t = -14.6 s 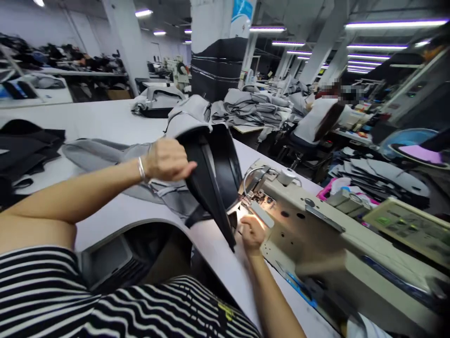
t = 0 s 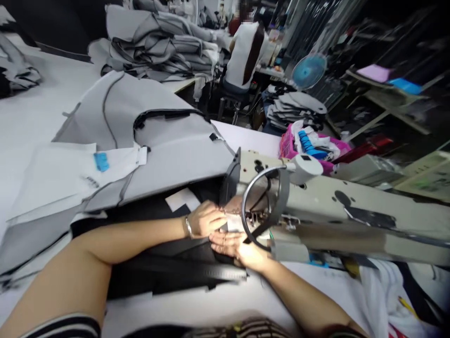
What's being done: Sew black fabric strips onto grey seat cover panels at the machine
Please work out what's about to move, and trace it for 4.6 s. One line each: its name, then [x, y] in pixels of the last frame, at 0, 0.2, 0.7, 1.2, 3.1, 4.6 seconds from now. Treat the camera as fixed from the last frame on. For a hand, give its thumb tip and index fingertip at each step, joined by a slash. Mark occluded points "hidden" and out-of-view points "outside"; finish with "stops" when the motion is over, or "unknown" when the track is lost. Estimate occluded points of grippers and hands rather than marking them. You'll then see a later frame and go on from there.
grey and black seat cover with blue tag: [141, 178] [144, 179] [148, 180] [153, 167] [165, 165] [159, 166]
left hand: [222, 221]/[224, 222] [217, 220]/[214, 222] [220, 234]/[217, 237] [217, 222]/[217, 224] unknown
right hand: [225, 251]/[209, 250] [221, 255]/[205, 256] [209, 255]/[204, 250] [211, 241]/[202, 236] [210, 246]/[204, 240] [197, 242]/[198, 233]

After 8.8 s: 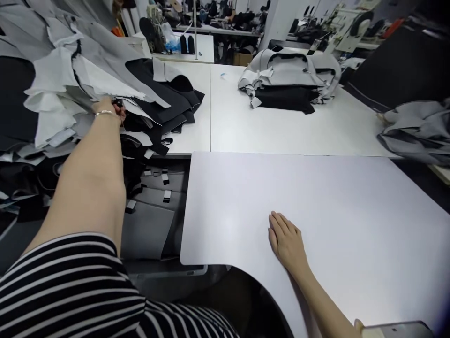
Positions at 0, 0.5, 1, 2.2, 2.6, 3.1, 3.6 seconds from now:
grey and black seat cover panel: hidden hidden [257, 184] [277, 190] [274, 223] [378, 311] [287, 218]
right hand: [271, 229]/[267, 215] [279, 235]/[274, 226] outside [304, 291]/[314, 287] outside unknown

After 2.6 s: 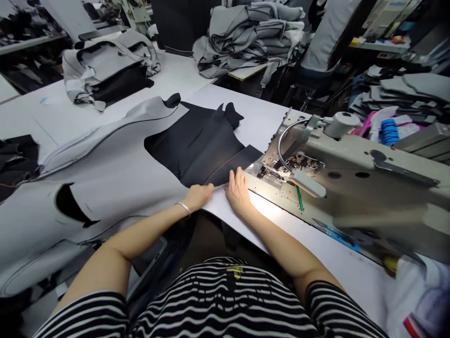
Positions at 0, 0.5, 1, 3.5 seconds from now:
grey and black seat cover panel: [148, 169] [137, 159] [139, 159] [150, 178]
left hand: [208, 189]/[207, 190] [196, 180]/[198, 171] [205, 188]/[211, 183] unknown

